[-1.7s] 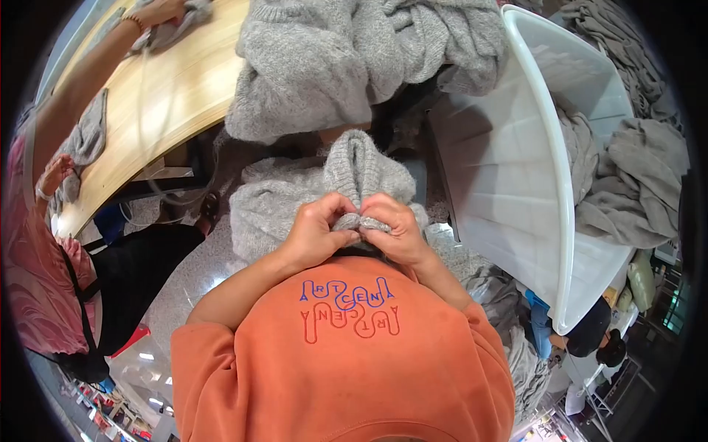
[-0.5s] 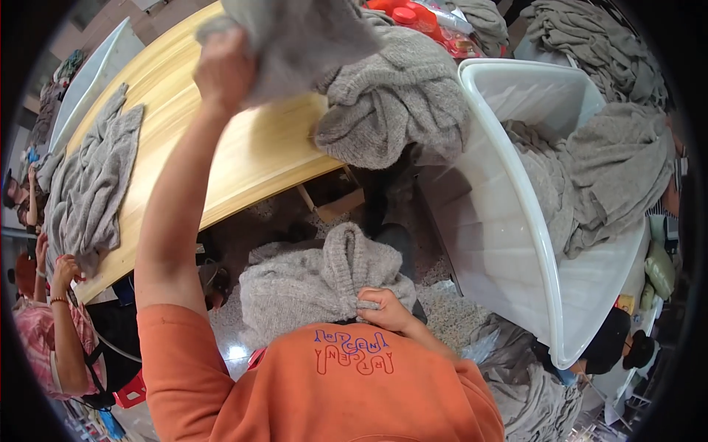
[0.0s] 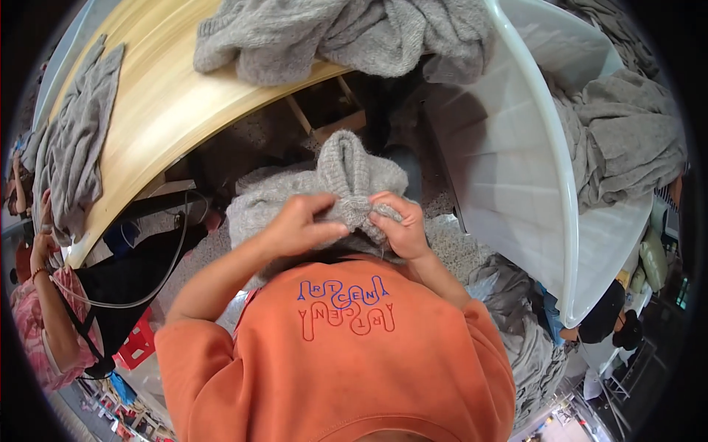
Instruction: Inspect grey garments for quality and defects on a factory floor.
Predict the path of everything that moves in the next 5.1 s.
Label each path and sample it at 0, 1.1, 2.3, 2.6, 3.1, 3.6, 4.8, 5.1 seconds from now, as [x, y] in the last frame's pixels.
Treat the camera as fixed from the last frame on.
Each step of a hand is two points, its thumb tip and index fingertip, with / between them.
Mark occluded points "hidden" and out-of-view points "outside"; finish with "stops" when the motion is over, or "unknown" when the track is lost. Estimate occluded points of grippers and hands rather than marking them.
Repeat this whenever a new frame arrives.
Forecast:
grey knit cardigan: [323, 193] [313, 198] [314, 198] [312, 198] [313, 200] [329, 189] [330, 184] [341, 182]
left hand: [345, 229]/[342, 204] [339, 226]/[341, 226] [335, 217]/[333, 223] [331, 223]/[334, 222] [324, 225]/[328, 221] [314, 223]/[318, 216] [288, 205]/[287, 203] [322, 219]/[320, 216]
right hand: [370, 218]/[369, 210] [346, 223]/[341, 221] [349, 237]/[347, 233] [349, 237]/[344, 232] [345, 234]/[334, 223] [339, 226]/[335, 225] [347, 208]/[337, 191] [333, 231]/[327, 216]

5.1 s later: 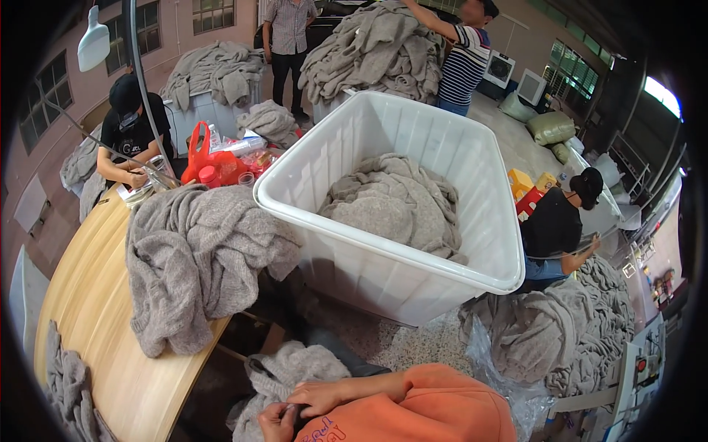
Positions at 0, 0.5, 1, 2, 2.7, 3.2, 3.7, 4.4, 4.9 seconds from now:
grey knit cardigan: [282, 381] [281, 383] [280, 383] [268, 401] [280, 405] [281, 404] [287, 394] [288, 396] [281, 400]
left hand: [290, 409]/[288, 408] [286, 417]/[282, 415] [289, 409]/[283, 406] [308, 403]/[309, 405] [321, 421]/[323, 419] [319, 421]/[321, 417] [311, 425]/[312, 421] stops
right hand: [305, 411]/[292, 405] [303, 410]/[302, 405] [300, 403]/[305, 402] [306, 395]/[299, 385] [342, 390]/[330, 391] [342, 392]/[331, 392] [335, 399]/[323, 397] [336, 407]/[325, 399] [331, 404]/[323, 389]

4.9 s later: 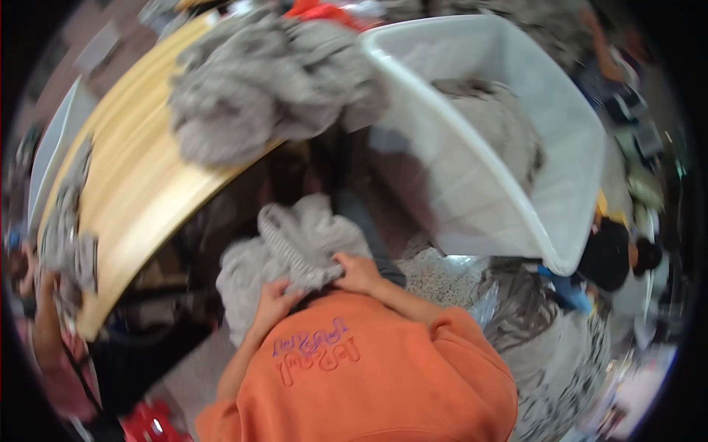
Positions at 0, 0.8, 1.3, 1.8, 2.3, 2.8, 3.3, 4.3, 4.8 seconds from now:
grey knit cardigan: [288, 252] [289, 232] [292, 223] [292, 221] [291, 219] [288, 221] [288, 220] [287, 227] [287, 226]
left hand: [301, 294]/[304, 286] [315, 258]/[320, 255] [305, 247]/[305, 247] [311, 252]/[315, 247] [305, 242]/[307, 243] [298, 250]/[295, 245] [296, 249]/[293, 241] [298, 256]/[296, 254] [291, 249]/[289, 250]
right hand: [333, 280]/[335, 261] [361, 245]/[358, 232] [324, 266]/[315, 263] [318, 249]/[314, 239] [314, 253]/[306, 241] [308, 251]/[299, 240] [307, 248]/[300, 239] [311, 259]/[300, 258] [303, 250]/[299, 251]

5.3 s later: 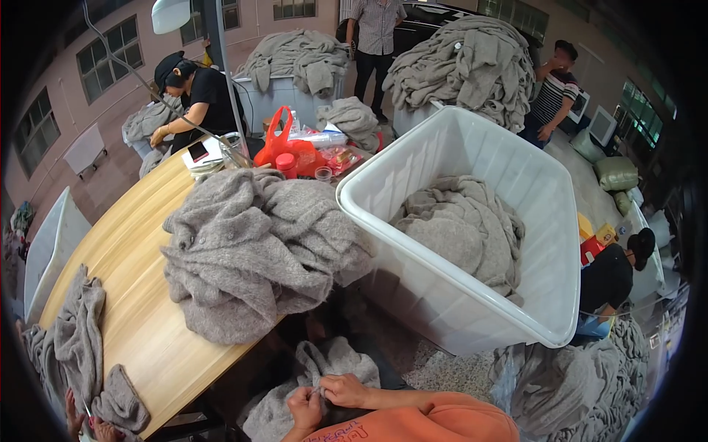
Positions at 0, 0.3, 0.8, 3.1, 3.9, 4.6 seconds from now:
grey knit cardigan: [305, 379] [308, 380] [307, 381] [297, 395] [296, 391] [304, 391]
left hand: [316, 390]/[315, 392] [325, 400]/[322, 400] [321, 408]/[318, 406] [302, 394]/[301, 396] [324, 404]/[322, 400] [317, 412]/[317, 410]
right hand: [325, 391]/[327, 387] [338, 387]/[333, 381] [327, 409]/[325, 405] [353, 401]/[338, 399] [337, 401]/[327, 400] [331, 409]/[327, 408]

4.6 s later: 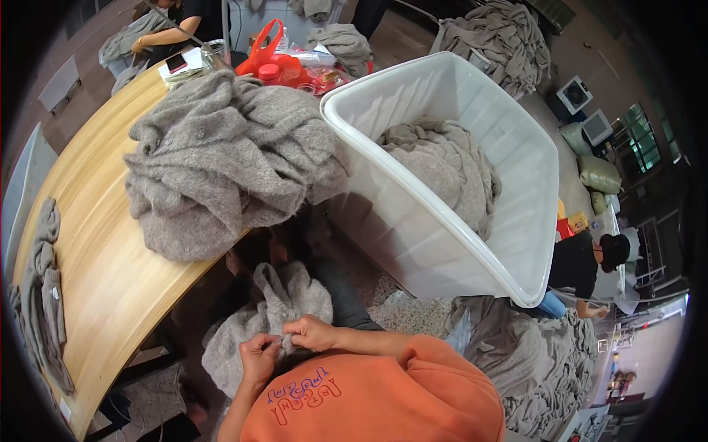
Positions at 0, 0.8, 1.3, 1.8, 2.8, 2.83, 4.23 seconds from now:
grey knit cardigan: [265, 318] [269, 318] [263, 323] [258, 323] [266, 333] [267, 334] [254, 328]
left hand: [278, 343]/[278, 341] [274, 338]/[273, 339] [276, 336]/[278, 335] [273, 336]/[269, 336] [259, 353]/[256, 352] [260, 356]/[257, 355] [270, 341]/[271, 341]
right hand: [293, 340]/[289, 339] [291, 337]/[291, 340] [295, 336]/[297, 337] [303, 316]/[302, 315] [329, 306]/[327, 298] [331, 303]/[329, 296] [296, 331]/[288, 328]

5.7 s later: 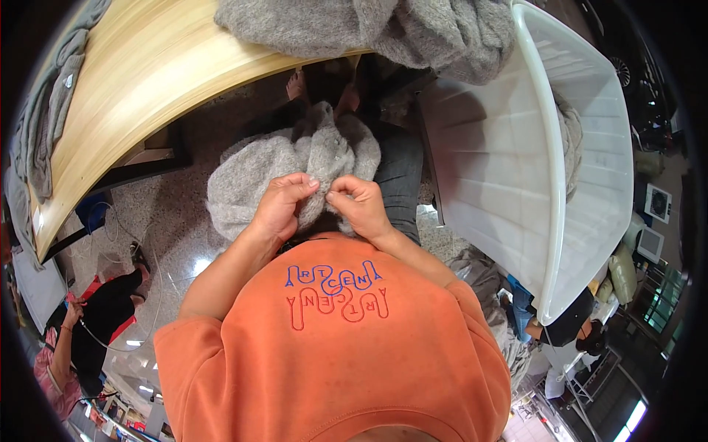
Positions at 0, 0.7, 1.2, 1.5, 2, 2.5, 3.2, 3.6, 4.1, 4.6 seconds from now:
grey knit cardigan: [297, 166] [295, 168] [292, 170] [295, 158] [291, 155] [288, 158] [282, 163] [287, 163] [286, 167] [294, 172]
left hand: [316, 183]/[317, 184] [315, 191]/[315, 194] [317, 204]/[303, 207] [316, 188]/[316, 194] [314, 172]/[316, 177] [325, 184]/[326, 189] [321, 185]/[320, 185] [318, 190]/[317, 190] [318, 189]/[316, 190] [269, 236]/[264, 200]
right hand: [327, 197]/[328, 196] [323, 198]/[320, 200] [326, 204]/[330, 205] [315, 199]/[315, 203] [343, 200]/[333, 182] [334, 203]/[333, 200] [337, 194]/[328, 181] [333, 197]/[328, 190] [332, 195]/[331, 192] [346, 200]/[349, 189]

